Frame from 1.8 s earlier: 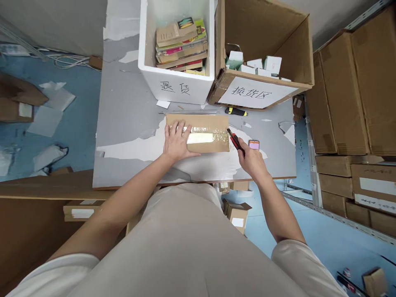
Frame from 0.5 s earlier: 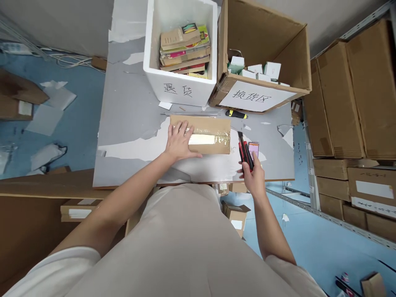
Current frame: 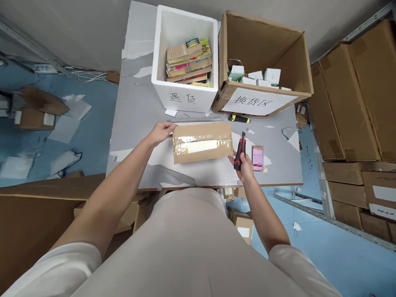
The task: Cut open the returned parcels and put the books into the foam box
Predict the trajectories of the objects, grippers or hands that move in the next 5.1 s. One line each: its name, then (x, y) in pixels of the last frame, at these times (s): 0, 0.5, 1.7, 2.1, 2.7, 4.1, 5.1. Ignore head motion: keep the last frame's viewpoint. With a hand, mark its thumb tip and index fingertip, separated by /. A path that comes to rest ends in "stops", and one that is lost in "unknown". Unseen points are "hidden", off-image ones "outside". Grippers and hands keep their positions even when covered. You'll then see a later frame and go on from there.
taped cardboard parcel: (202, 142) (198, 145) (196, 145) (195, 142) (194, 144) stops
red and black utility knife: (240, 152) (225, 119) (235, 131) (232, 151) (229, 151) (237, 170) (229, 170)
left hand: (178, 126)/(177, 130) (179, 170)/(178, 167) (170, 159)/(162, 148) (189, 161)/(186, 133) (190, 165)/(185, 137) (191, 167)/(186, 138) (188, 167)/(188, 154)
right hand: (241, 149)/(239, 149) (224, 118)/(225, 120) (233, 134)/(231, 132) (235, 160)/(237, 147) (233, 163)/(233, 149) (241, 182)/(244, 166) (221, 149)/(226, 134)

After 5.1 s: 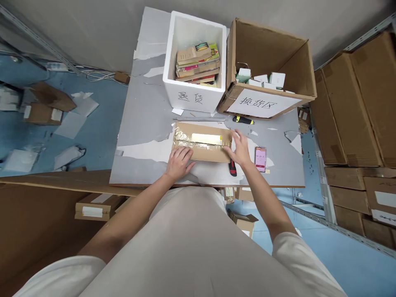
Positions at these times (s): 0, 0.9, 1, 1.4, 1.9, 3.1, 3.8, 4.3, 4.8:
taped cardboard parcel: (202, 143) (202, 139) (202, 140) (203, 135) (203, 145) (203, 147) (194, 168) stops
black and orange book: hidden hidden hidden hidden hidden hidden (207, 135) (185, 67) (169, 98)
white foam wrapping sheet: hidden (204, 136) (204, 136) (204, 136) (204, 136) (201, 141) (205, 130) (205, 28) (155, 59)
left hand: (194, 164)/(194, 151) (192, 158)/(191, 144) (189, 149)/(187, 133) (179, 126)/(180, 111) (194, 148)/(190, 123) (181, 165)/(172, 130) (173, 146)/(147, 108) (152, 62)/(161, 74) (101, 82)/(130, 85)
right hand: (226, 147)/(232, 133) (224, 129)/(221, 123) (222, 142)/(218, 137) (220, 154)/(220, 149) (212, 155)/(209, 151) (223, 136)/(220, 134) (245, 119)/(243, 122) (341, 22)/outside (204, 132)/(208, 102)

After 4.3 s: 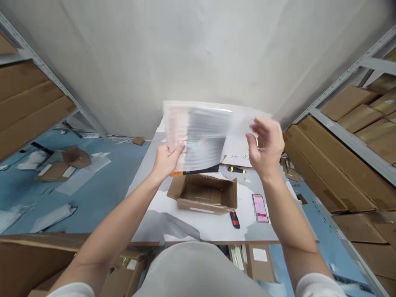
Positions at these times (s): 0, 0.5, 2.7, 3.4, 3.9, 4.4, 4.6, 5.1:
black and orange book: (198, 144) (189, 157) (210, 174) (226, 196) (209, 175) (208, 184) (207, 181) (211, 127)
white foam wrapping sheet: (207, 134) (188, 143) (147, 185) stops
left hand: (186, 145)/(185, 147) (158, 152)/(165, 151) (176, 191)/(183, 187) (199, 201)/(202, 203) (178, 194)/(183, 192) (177, 193)/(182, 194) (176, 190)/(182, 190) (155, 192)/(156, 193)
right hand: (245, 138)/(244, 126) (207, 175)/(208, 158) (229, 148)/(227, 148) (225, 157)/(223, 148) (221, 150)/(226, 155) (235, 159)/(227, 156) (232, 154)/(225, 152) (231, 126)/(228, 127)

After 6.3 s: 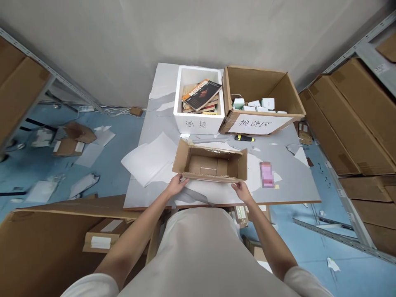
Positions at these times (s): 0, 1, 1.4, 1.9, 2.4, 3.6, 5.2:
taped cardboard parcel: (210, 163) (210, 167) (210, 167) (210, 168) (336, 251) hidden hidden
white foam wrapping sheet: (150, 158) (153, 159) (157, 159) (178, 160) (280, 184) hidden hidden
left hand: (188, 180)/(187, 177) (156, 180)/(148, 173) (149, 170)/(151, 170) (187, 176)/(188, 176) (286, 243)/(279, 218) (216, 204)/(208, 196) (149, 215)/(146, 211)
right hand: (231, 185)/(231, 180) (238, 189)/(247, 181) (242, 188)/(242, 183) (235, 189)/(232, 182) unknown

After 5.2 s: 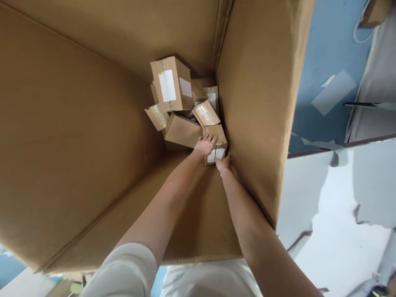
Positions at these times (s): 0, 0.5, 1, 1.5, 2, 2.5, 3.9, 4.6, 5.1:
taped cardboard parcel: (215, 144) (203, 142) (189, 136) (128, 161) outside (394, 198) hidden (382, 201) (382, 201)
taped cardboard parcel: (206, 114) (206, 114) (206, 114) (206, 114) (206, 114) hidden (205, 110) (177, 122) (163, 139)
left hand: (215, 147)/(216, 136) (186, 141)/(182, 137) (175, 144)/(168, 135) (55, 234)/(59, 187) outside outside/(367, 219) (204, 117)/(198, 116) (177, 144)/(158, 127) (150, 153)/(143, 138)

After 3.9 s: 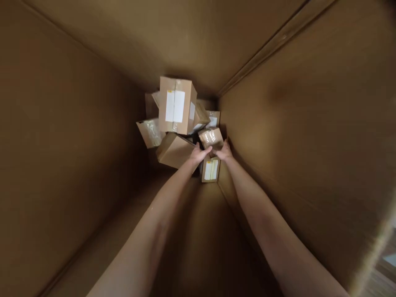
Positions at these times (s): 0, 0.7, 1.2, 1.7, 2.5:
taped cardboard parcel: (211, 139) (185, 154) (164, 183) hidden outside
left hand: (212, 149)/(203, 144) (183, 181)/(162, 157) (150, 198)/(142, 172) unknown

